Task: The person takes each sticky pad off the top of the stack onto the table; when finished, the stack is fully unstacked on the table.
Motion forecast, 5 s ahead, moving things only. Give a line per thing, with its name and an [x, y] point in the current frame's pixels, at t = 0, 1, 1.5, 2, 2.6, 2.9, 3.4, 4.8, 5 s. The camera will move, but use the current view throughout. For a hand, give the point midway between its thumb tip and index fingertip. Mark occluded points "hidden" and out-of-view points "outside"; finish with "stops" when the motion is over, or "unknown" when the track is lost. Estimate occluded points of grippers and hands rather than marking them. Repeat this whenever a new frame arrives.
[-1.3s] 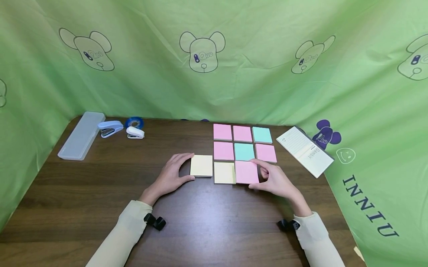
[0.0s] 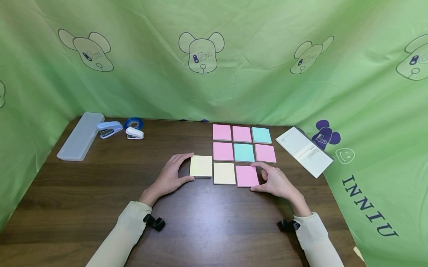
pale yellow sticky pad: [201, 165] [201, 165] [201, 165] [201, 165] [201, 165] [201, 165] [201, 166] [202, 157] [202, 153]
right hand: [254, 179] [253, 178] [245, 174] [226, 170] [210, 168] [207, 168] [208, 169] [210, 160] [209, 156]

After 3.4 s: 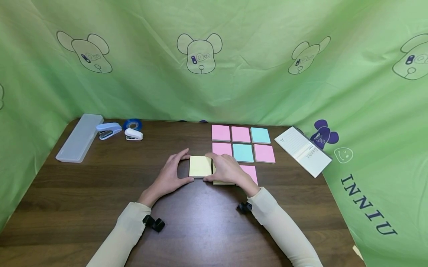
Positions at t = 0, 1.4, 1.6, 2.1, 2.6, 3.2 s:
pale yellow sticky pad: [201, 166] [201, 158] [201, 154] [201, 142] [199, 141] hidden
right hand: [207, 169] [209, 161] [208, 157] [208, 146] [206, 143] unknown

